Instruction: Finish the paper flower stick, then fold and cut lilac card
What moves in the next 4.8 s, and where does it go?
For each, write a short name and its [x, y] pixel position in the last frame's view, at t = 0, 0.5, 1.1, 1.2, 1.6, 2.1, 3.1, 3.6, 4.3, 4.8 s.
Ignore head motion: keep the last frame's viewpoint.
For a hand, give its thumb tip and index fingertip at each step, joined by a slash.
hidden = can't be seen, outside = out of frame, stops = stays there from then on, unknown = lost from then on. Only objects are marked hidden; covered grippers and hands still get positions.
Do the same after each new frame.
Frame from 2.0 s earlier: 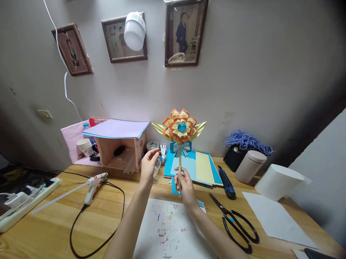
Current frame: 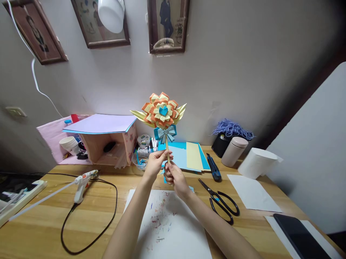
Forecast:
paper flower wand with blue bow: [164, 124] [168, 124] [181, 124] [183, 122] [179, 117] [185, 120] [198, 144] [169, 136] [169, 137] [174, 144]
small blue paper square: [165, 180] [165, 180] [165, 180] [165, 180] [165, 180] [165, 180] [165, 171] [158, 172] [164, 170] [165, 186]
left hand: [170, 151]/[173, 151] [172, 151]/[174, 152] [165, 172]/[168, 171] [160, 183]/[163, 184] [154, 192]/[158, 195] [153, 193]/[157, 196] [161, 168]/[162, 171] [160, 166]/[160, 173] [171, 169]/[169, 174] [164, 181]/[164, 185]
right hand: [169, 162]/[167, 169] [170, 162]/[169, 163] [179, 153]/[178, 153] [181, 148]/[180, 149] [177, 139]/[177, 139] [181, 146]/[180, 144] [198, 183]/[194, 178] [172, 176]/[172, 172] [168, 177]/[172, 177] [180, 186]/[184, 186]

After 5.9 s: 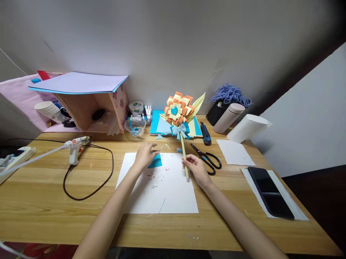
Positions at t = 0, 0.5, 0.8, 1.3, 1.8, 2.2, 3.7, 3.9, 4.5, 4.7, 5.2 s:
paper flower wand with blue bow: [178, 122] [180, 124] [179, 123] [185, 122] [169, 124] [174, 128] [174, 131] stops
small blue paper square: [156, 161] [155, 161] [156, 160] [173, 151] [177, 152] [179, 152] [179, 157] stops
left hand: [160, 152]/[160, 147] [154, 159]/[153, 153] [155, 159]/[154, 154] [170, 151]/[169, 155] [179, 155]/[179, 157] [179, 153]/[177, 159] [173, 151]/[175, 161] [178, 155]/[179, 158] [175, 157]/[175, 153] stops
right hand: [182, 161]/[183, 160] [184, 154]/[184, 151] [182, 154]/[182, 151] [178, 156]/[180, 153] [178, 157]/[178, 155] [177, 158]/[181, 157] [176, 157]/[178, 159] [177, 156]/[179, 159] [178, 156]/[181, 160] stops

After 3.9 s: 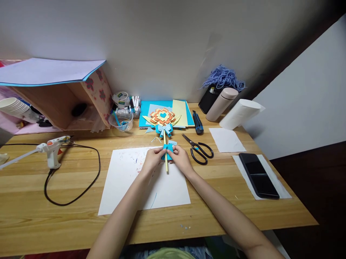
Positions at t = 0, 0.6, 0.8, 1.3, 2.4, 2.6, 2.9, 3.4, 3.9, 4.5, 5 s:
paper flower wand with blue bow: [163, 123] [164, 123] [164, 123] [164, 123] [164, 125] [164, 125] [164, 124] [164, 125] [169, 127] stops
small blue paper square: [168, 152] [169, 152] [169, 153] [169, 153] [169, 155] [169, 156] [169, 155] [170, 156] stops
left hand: [168, 149]/[169, 152] [166, 151]/[166, 147] [165, 151]/[166, 147] [164, 151]/[165, 147] [166, 158]/[168, 154] [165, 159]/[168, 155] [166, 156]/[168, 153] [166, 159]/[170, 155] [166, 161]/[172, 157] [169, 161]/[170, 158] [169, 160]/[169, 153]
right hand: [167, 150]/[170, 153] [169, 150]/[172, 153] [170, 151]/[174, 154] [171, 150]/[173, 153] [165, 149]/[165, 148] [166, 150]/[165, 148] [166, 148]/[165, 147] [163, 148]/[164, 147] [166, 152]/[167, 148] [167, 150]/[171, 146] [170, 153]/[169, 151]

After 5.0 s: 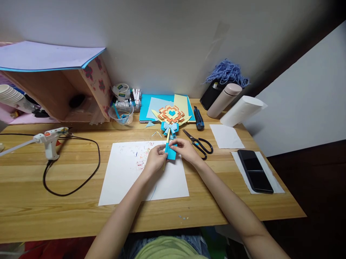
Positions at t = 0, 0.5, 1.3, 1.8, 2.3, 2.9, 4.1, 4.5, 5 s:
left hand: [169, 155]/[169, 147] [171, 152]/[163, 147] [171, 152]/[169, 148] [171, 154]/[168, 150] [170, 156]/[172, 153] [170, 153]/[173, 152] [167, 158]/[171, 158] [169, 158]/[168, 155] [171, 159]/[169, 158]
right hand: [171, 147]/[170, 146] [171, 144]/[170, 142] [176, 145]/[170, 143] [175, 148]/[170, 150] [173, 152]/[172, 155] [172, 151]/[171, 153] [170, 152]/[170, 153] [167, 149]/[171, 153] [169, 149]/[167, 151]

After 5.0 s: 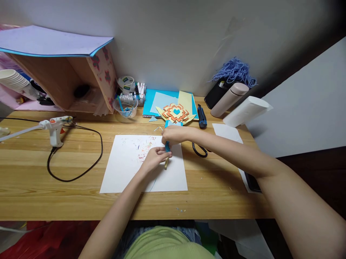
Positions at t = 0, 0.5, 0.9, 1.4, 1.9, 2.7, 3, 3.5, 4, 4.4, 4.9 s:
paper flower wand with blue bow: [175, 119] [175, 118] [178, 119] [181, 107] [186, 105] [182, 105] [182, 104] [181, 104] [177, 102] [177, 101] [180, 103]
right hand: [171, 144]/[168, 146] [170, 142]/[167, 140] [171, 144]/[170, 146] [175, 138]/[170, 138] [177, 133]/[172, 133] [176, 133]/[170, 134] stops

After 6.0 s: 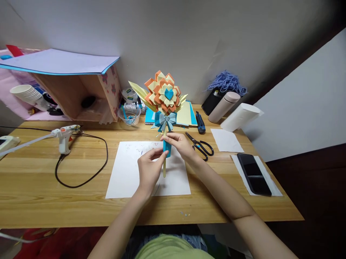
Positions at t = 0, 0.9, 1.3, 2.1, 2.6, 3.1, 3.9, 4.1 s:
paper flower wand with blue bow: [165, 109] [87, 108] outside outside outside outside outside outside
small blue paper square: [167, 148] [114, 161] [34, 186] outside [15, 175] [33, 170] stops
white hot glue gun: [65, 135] [65, 135] [66, 137] [68, 140] [71, 159] [73, 156] stops
left hand: [168, 153]/[166, 149] [111, 159]/[113, 153] [23, 185]/[28, 178] outside [6, 175]/[8, 174] [25, 171]/[26, 169] [28, 168]/[26, 167] [28, 168]/[26, 167]
right hand: [164, 138]/[161, 142] [99, 148]/[95, 153] [44, 159]/[39, 163] [58, 148]/[66, 145] [61, 175]/[64, 176] [63, 170]/[72, 175] [63, 169]/[77, 176] [64, 169]/[79, 176]

